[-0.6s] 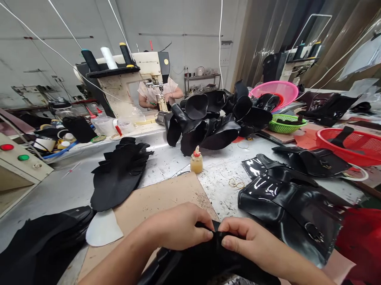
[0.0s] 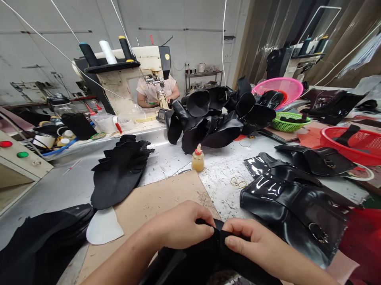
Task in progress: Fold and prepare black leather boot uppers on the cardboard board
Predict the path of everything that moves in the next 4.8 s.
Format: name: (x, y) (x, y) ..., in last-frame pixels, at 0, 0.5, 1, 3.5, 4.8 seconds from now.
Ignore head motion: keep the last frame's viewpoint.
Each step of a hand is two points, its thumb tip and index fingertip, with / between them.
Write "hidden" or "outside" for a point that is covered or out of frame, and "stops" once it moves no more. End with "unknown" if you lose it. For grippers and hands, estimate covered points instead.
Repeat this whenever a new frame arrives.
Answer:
black leather boot upper with buckle: (205, 260) (207, 264) (205, 265) (195, 274) hidden
left hand: (208, 232)/(215, 240) (219, 233)/(216, 239) (222, 233)/(219, 238) unknown
right hand: (222, 242)/(229, 249) (219, 239)/(226, 246) (220, 257)/(221, 253) (204, 244)/(209, 254) (202, 154)/(189, 146)

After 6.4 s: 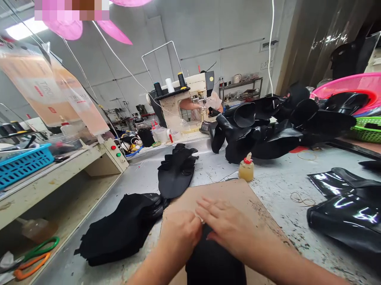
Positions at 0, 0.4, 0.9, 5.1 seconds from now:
black leather boot upper with buckle: (214, 263) (214, 263) (224, 268) hidden
white half-moon toe stiffener: (194, 207) (211, 204) (224, 240) hidden
left hand: (194, 223)/(193, 232) (202, 204)/(201, 207) (212, 236)/(207, 248) unknown
right hand: (211, 229)/(200, 218) (222, 201)/(218, 213) (237, 243)/(245, 249) unknown

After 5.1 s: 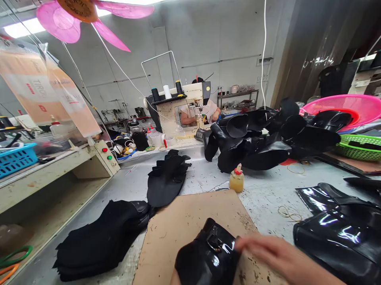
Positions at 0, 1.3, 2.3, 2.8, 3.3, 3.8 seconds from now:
black leather boot upper with buckle: hidden (205, 261) (208, 251) (210, 251) (214, 241) (215, 241)

